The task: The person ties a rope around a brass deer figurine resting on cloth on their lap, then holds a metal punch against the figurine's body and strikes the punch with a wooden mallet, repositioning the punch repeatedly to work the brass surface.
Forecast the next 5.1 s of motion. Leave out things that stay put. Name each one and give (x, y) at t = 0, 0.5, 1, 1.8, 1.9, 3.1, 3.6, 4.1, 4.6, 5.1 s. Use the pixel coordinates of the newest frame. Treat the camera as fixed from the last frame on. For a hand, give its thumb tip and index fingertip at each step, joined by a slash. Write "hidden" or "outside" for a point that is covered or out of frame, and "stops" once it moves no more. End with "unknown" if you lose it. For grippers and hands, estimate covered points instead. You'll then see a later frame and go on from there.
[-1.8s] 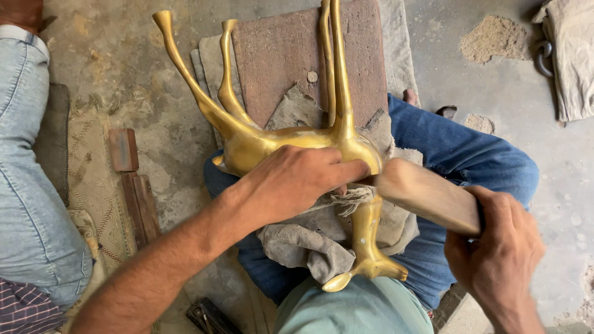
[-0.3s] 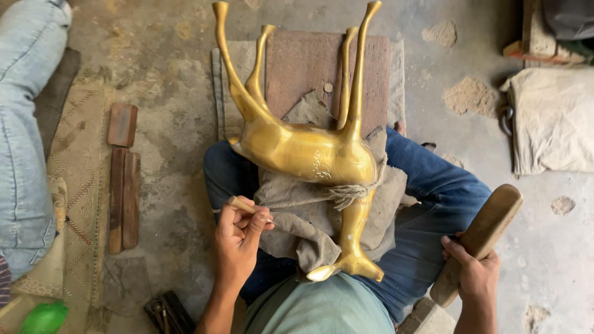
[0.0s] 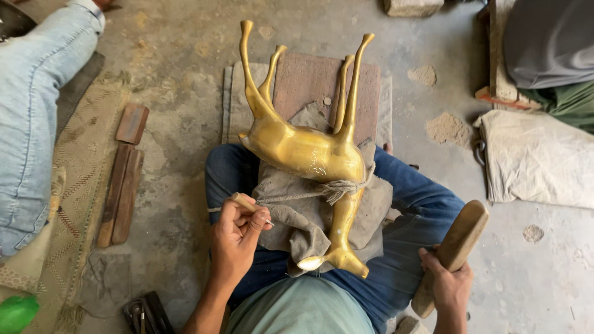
small metal punch: (249, 206) (257, 200) (285, 134) (296, 135) (299, 137) (311, 133) (322, 139) (329, 140) (333, 142) (322, 149)
wooden mallet bar: (450, 258) (446, 256) (451, 247) (386, 71) (395, 62) (403, 66) (413, 98) (425, 119) (430, 126) (424, 121)
left hand: (264, 212)/(257, 205) (270, 205)/(263, 199) (300, 139)/(290, 131) (312, 139)/(302, 139) (312, 140)/(303, 140) (326, 140)/(313, 135) (331, 147)/(319, 137) (336, 152)/(329, 132) (336, 157)/(333, 136) (330, 161)/(322, 148)
right hand: (424, 252)/(434, 249) (421, 251)/(430, 251) (425, 241)/(436, 246) (377, 68)/(360, 49) (375, 67)/(359, 49) (417, 79)/(405, 45) (427, 99)/(414, 69) (433, 124)/(420, 97) (431, 133)/(430, 107) (436, 133)/(422, 94)

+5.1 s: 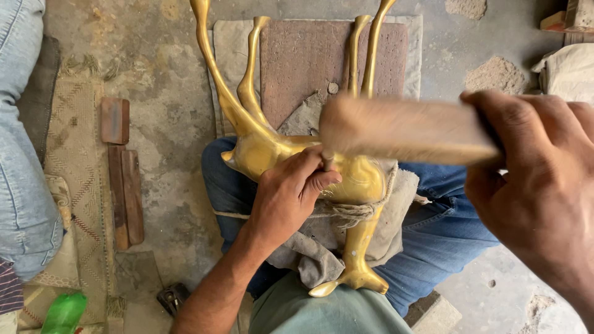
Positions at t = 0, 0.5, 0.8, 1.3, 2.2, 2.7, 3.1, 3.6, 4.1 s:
small metal punch: (328, 163) hidden hidden hidden (329, 180) (308, 190) (290, 198) (308, 153) (335, 154)
wooden mallet bar: (469, 135) (376, 176) (400, 152) (408, 150) (443, 142) (437, 182) (459, 204) (467, 224) (522, 161)
left hand: (338, 179)/(327, 161) (320, 188)/(307, 179) (325, 186)/(317, 181) (332, 185)/(326, 177) (342, 193)/(337, 179) (335, 201)/(332, 190) (305, 196)/(297, 189) (322, 167)/(312, 143) (345, 173)/(340, 141)
right hand: (486, 150)/(471, 98) (417, 173)/(395, 132) (436, 156)/(411, 120) (433, 153)/(416, 110) (457, 163)/(448, 128) (448, 183)/(454, 143) (469, 211)/(477, 173) (432, 239)/(449, 228) (447, 181)/(478, 164)

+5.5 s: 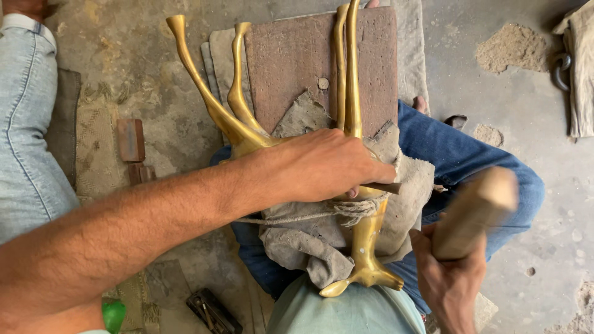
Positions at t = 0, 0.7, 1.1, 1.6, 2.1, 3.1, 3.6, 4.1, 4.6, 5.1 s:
small metal punch: (381, 187) (346, 154) (336, 164) (308, 142) (342, 142) (354, 139) (304, 145) (255, 219) (278, 243) (273, 247)
wooden mallet bar: (464, 227) (508, 175) (450, 188) (485, 130) (459, 131) (455, 150) (452, 156) (499, 228) stops
left hand: (358, 179)/(379, 175) (346, 176)/(345, 145) (345, 175)/(341, 152) (327, 159)/(311, 143) (343, 170)/(338, 144) (347, 161)/(351, 139) (313, 159)/(301, 151) (271, 221)/(267, 219) (293, 252)/(285, 242) (286, 257)/(281, 242)
right hand: (418, 234)/(443, 224) (447, 187)/(482, 177) (453, 204)/(468, 161) (453, 147)/(492, 100) (450, 164)/(468, 124) (437, 166)/(463, 133) (449, 171)/(462, 125) (468, 229)/(484, 223) (466, 227)/(478, 219) (467, 226)/(480, 218)

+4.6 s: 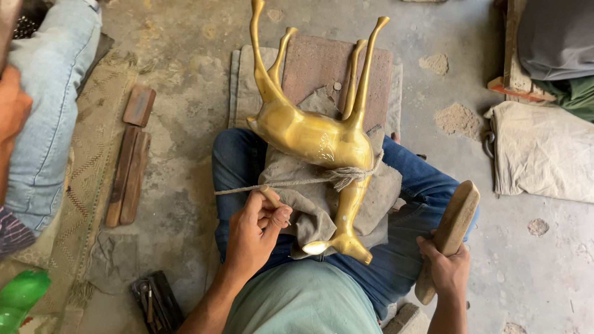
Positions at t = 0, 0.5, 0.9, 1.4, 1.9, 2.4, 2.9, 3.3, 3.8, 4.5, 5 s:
brass deer figurine: (316, 137) (316, 137) (316, 137) (330, 142) (324, 132) (329, 139) stops
small metal punch: (274, 200) (267, 205) (247, 185) (252, 179) (303, 105) (355, 112) (355, 129) (354, 125) (347, 120) (331, 119) (315, 129)
wooden mallet bar: (447, 241) (447, 241) (382, 264) (418, 253) (444, 206) (468, 203) (441, 180) (434, 168) (451, 144) (435, 118) (419, 100)
left hand: (287, 208)/(279, 203) (279, 214)/(273, 205) (262, 196)/(254, 187) (265, 187)/(261, 175) (315, 122)/(310, 101) (348, 133)/(355, 109) (338, 134)/(359, 123) (336, 135)/(353, 122) (337, 134)/(347, 114) (330, 138)/(330, 117) (325, 140)/(316, 126)
right hand: (421, 240)/(431, 236) (422, 240)/(432, 236) (362, 283)/(367, 263) (390, 264)/(398, 253) (418, 207)/(422, 201) (439, 219)/(460, 201) (413, 199)/(446, 165) (419, 192)/(445, 152) (428, 168)/(446, 126) (433, 140)/(436, 95) (420, 122)/(414, 74)

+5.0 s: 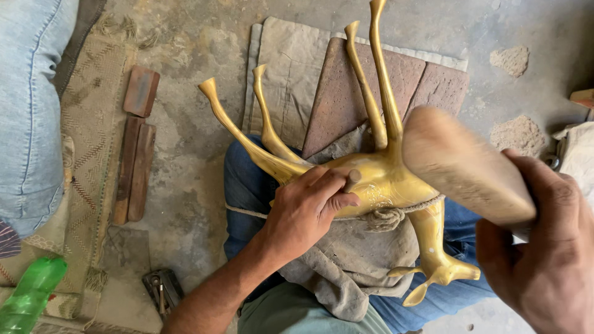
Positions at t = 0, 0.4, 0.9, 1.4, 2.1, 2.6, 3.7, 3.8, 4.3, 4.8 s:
small metal punch: (349, 182) (293, 173) (303, 176) (304, 168) (320, 162) (332, 162) (352, 180) (357, 179) (377, 173) (379, 190)
wooden mallet bar: (501, 190) (479, 195) (406, 145) (393, 106) (416, 84) (457, 103) (501, 191) (505, 188) (509, 272) (470, 260)
left hand: (359, 200)/(350, 178) (322, 181)/(311, 177) (330, 180)/(316, 178) (331, 174)/(318, 172) (345, 175)/(329, 171) (355, 181)/(333, 177) (359, 198)/(350, 179) (359, 199)/(353, 179) (375, 197)/(386, 162) (367, 203)/(396, 177)
right hand: (494, 215)/(506, 156) (508, 217)/(517, 153) (449, 151)/(422, 93) (386, 96)/(363, 67) (468, 105)/(428, 70) (486, 117)/(459, 69) (536, 212)/(525, 148) (530, 227)/(531, 167) (464, 283)/(502, 269) (457, 278)/(509, 252)

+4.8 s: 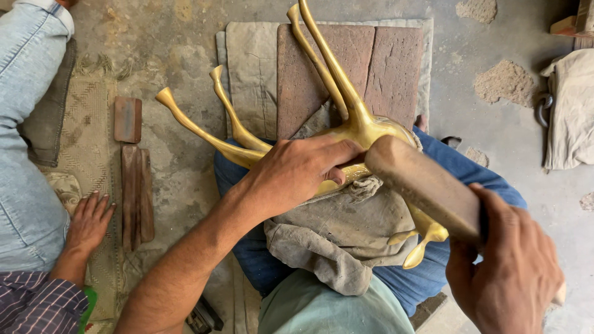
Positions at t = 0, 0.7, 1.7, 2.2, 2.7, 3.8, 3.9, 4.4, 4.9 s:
small metal punch: (354, 161) (345, 157) (245, 211) (324, 111) (344, 102) (331, 121) (327, 121) (329, 139) (330, 162)
wooden mallet bar: (459, 212) (445, 186) (498, 234) (496, 228) (503, 61) (494, 71) (449, 59) (490, 92) (498, 118)
left hand: (346, 176)/(366, 144) (337, 170)/(347, 144) (268, 217)/(257, 207) (340, 131)/(324, 111) (354, 128)/(341, 94) (348, 139)/(328, 120) (347, 140)/(325, 116) (349, 153)/(327, 146) (347, 163)/(330, 158)
right hand: (452, 232)/(494, 194) (442, 202)/(470, 156) (472, 227)/(485, 223) (469, 224)/(479, 218) (485, 114)/(506, 70) (476, 70)/(455, 45) (469, 73)/(452, 45) (464, 91)/(440, 63) (465, 113)/(450, 83)

